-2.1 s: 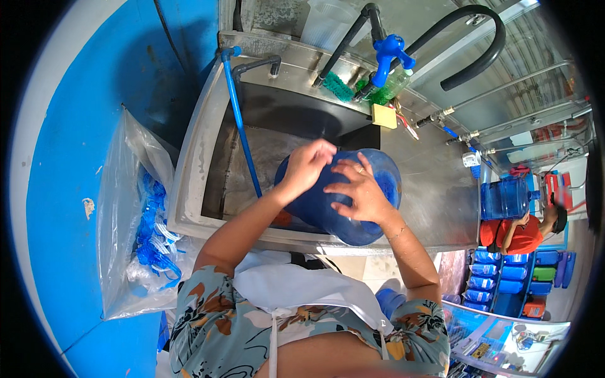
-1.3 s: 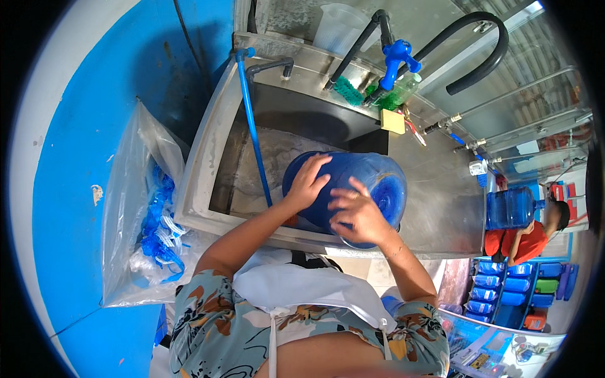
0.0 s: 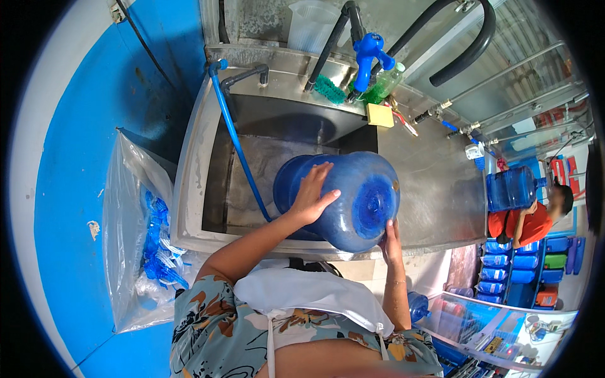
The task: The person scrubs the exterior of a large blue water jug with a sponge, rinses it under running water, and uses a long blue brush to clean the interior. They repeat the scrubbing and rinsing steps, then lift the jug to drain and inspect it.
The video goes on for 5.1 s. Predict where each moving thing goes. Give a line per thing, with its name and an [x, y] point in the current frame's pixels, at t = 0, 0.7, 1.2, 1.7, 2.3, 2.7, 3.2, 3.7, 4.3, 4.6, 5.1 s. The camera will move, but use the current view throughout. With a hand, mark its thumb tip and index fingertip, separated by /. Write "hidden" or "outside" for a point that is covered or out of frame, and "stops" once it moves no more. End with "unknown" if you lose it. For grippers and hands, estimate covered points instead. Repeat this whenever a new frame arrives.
large blue water jug: [340, 198] [311, 161] [316, 165] [316, 181] [339, 175] [337, 196] [341, 200] [337, 199] [273, 160] [279, 154] [290, 146]
left hand: [335, 190]/[328, 165] [265, 155]/[267, 142] [270, 159]/[270, 144] [264, 178]/[269, 166] [316, 183]/[326, 169] [313, 249]/[332, 240] [330, 158]/[335, 150] [321, 205]/[309, 176] [253, 156]/[228, 137] [263, 134]/[242, 117] [278, 116]/[262, 103]
right hand: [389, 218]/[388, 212] [350, 156]/[364, 145] [355, 167]/[368, 152] [353, 185]/[372, 164] [395, 167]/[393, 154] [377, 147]/[370, 151] [333, 235]/[335, 228] [381, 212]/[393, 200] [293, 141]/[297, 111] [161, 34]/[163, 12] unknown

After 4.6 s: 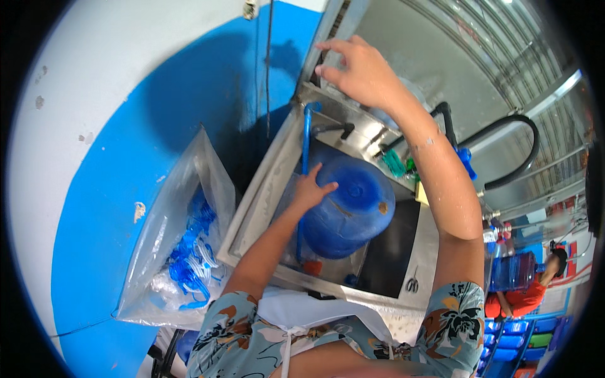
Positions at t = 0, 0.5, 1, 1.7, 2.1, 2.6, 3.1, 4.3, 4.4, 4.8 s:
large blue water jug: [344, 207] [353, 203] [354, 204] [445, 256] [455, 264] [453, 254] [462, 261] hidden hidden hidden
left hand: [336, 186]/[318, 163] [351, 173]/[337, 156] [351, 171]/[338, 154] [446, 262]/[463, 225] [481, 272]/[502, 255] unknown
right hand: [320, 69]/[322, 46] outside outside [488, 267]/[489, 251] [503, 285]/[500, 272] [502, 281]/[496, 269] [496, 271]/[501, 253] [465, 211]/[463, 197] [467, 207]/[462, 195] [466, 201]/[458, 194]

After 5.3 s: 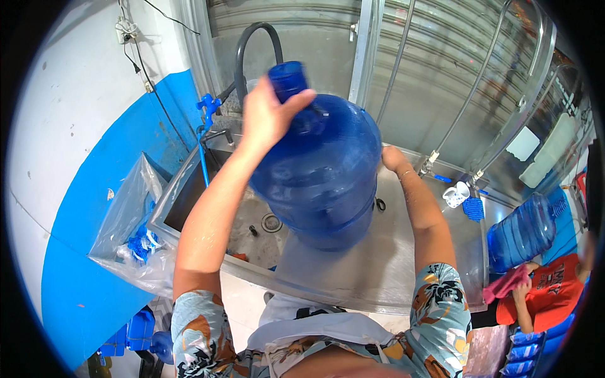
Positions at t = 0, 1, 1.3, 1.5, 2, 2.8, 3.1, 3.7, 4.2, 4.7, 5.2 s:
large blue water jug: [318, 168] [351, 165] [352, 166] [355, 166] [356, 165] [357, 165] [358, 165] [328, 168] [209, 161] [232, 201] [236, 196]
left hand: [310, 95]/[284, 82] [384, 107]/[362, 88] [386, 107]/[364, 87] [387, 107]/[364, 88] [388, 106]/[365, 84] [389, 106]/[366, 84] [390, 107]/[365, 86] [328, 127]/[313, 97] [227, 215]/[230, 208] [183, 200]/[191, 196] [182, 197]/[191, 195]
right hand: [379, 155]/[371, 152] [381, 159]/[377, 151] [378, 168]/[377, 159] [379, 169]/[379, 160] [379, 168]/[380, 158] [382, 167]/[385, 156] [383, 165]/[387, 155] [430, 101]/[425, 85] [226, 81]/[245, 51] [343, 182]/[342, 177] [345, 191]/[341, 184]

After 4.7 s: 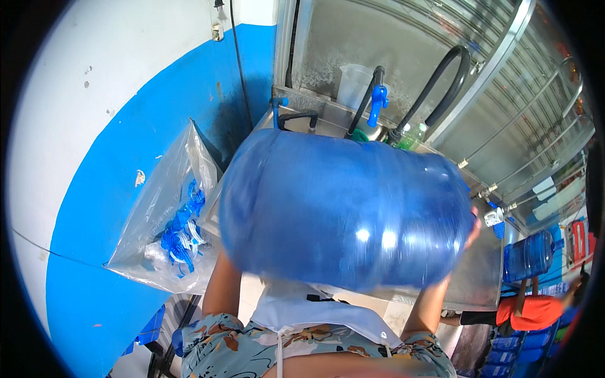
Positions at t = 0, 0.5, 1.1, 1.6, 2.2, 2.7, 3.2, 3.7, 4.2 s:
large blue water jug: [345, 210] [347, 204] [328, 213] [361, 197] [447, 177] [452, 187] [456, 196] [425, 210] [490, 220]
left hand: [262, 196]/[268, 190] [261, 193]/[267, 189] [248, 197]/[255, 195] [346, 161]/[314, 125] [443, 100]/[450, 60] [463, 104]/[471, 61] [473, 124]/[477, 107] [361, 168]/[373, 160] [451, 207]/[438, 161]
right hand: [460, 212]/[453, 204] [454, 217]/[446, 207] [423, 221]/[411, 214] [362, 223]/[349, 218] [409, 210]/[396, 203] [406, 218]/[395, 212] [395, 225]/[382, 219] [491, 210]/[479, 204] [510, 188]/[524, 157]

